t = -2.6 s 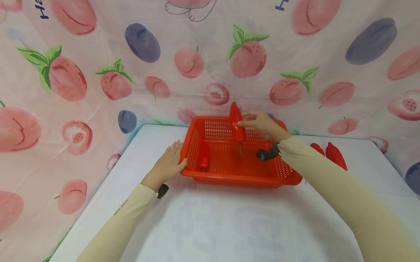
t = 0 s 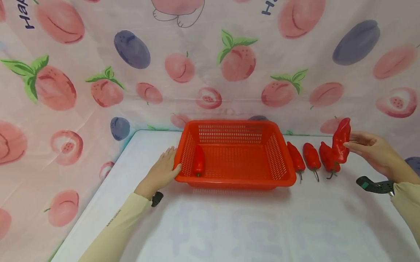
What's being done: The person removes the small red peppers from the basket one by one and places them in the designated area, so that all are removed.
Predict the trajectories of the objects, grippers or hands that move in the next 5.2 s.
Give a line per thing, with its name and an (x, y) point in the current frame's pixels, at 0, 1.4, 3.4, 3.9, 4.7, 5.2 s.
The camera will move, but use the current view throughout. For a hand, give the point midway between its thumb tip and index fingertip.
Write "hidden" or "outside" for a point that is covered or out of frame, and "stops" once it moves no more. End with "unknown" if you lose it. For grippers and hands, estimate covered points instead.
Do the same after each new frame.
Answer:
small red pepper: (341, 141) (352, 154) (342, 159) stops
right hand: (341, 136) (355, 149) (361, 153) (360, 151) (340, 145) (312, 135)

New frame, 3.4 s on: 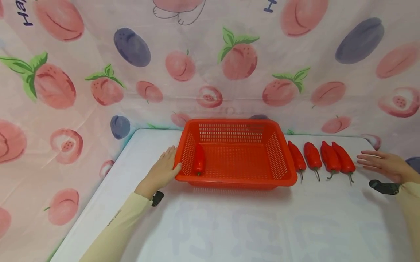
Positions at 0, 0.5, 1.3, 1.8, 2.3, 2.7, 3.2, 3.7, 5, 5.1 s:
right hand: (362, 153) (362, 151) (341, 145) (314, 135) (294, 131) (261, 131) (230, 133) (215, 136) (205, 147) (206, 147)

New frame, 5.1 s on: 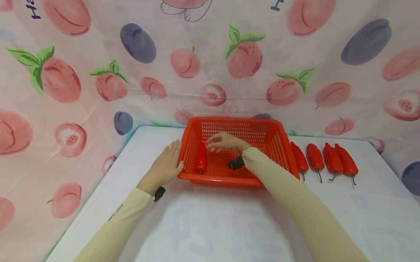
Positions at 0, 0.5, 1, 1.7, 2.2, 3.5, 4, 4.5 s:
small red pepper: (201, 157) (201, 157) (201, 157) (201, 157) (200, 156) (202, 148) (204, 137) (208, 127)
right hand: (208, 146) (210, 150) (212, 151) (204, 152) (203, 150) (204, 138) (208, 130) (212, 121)

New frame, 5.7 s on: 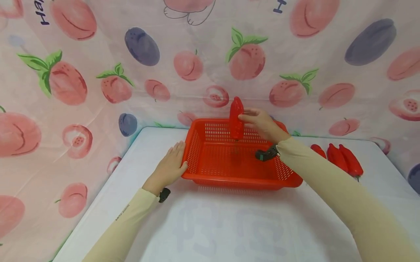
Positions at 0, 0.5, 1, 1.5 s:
small red pepper: (237, 119) (259, 120) (292, 124) (334, 129)
right hand: (242, 113) (262, 113) (295, 116) (338, 122)

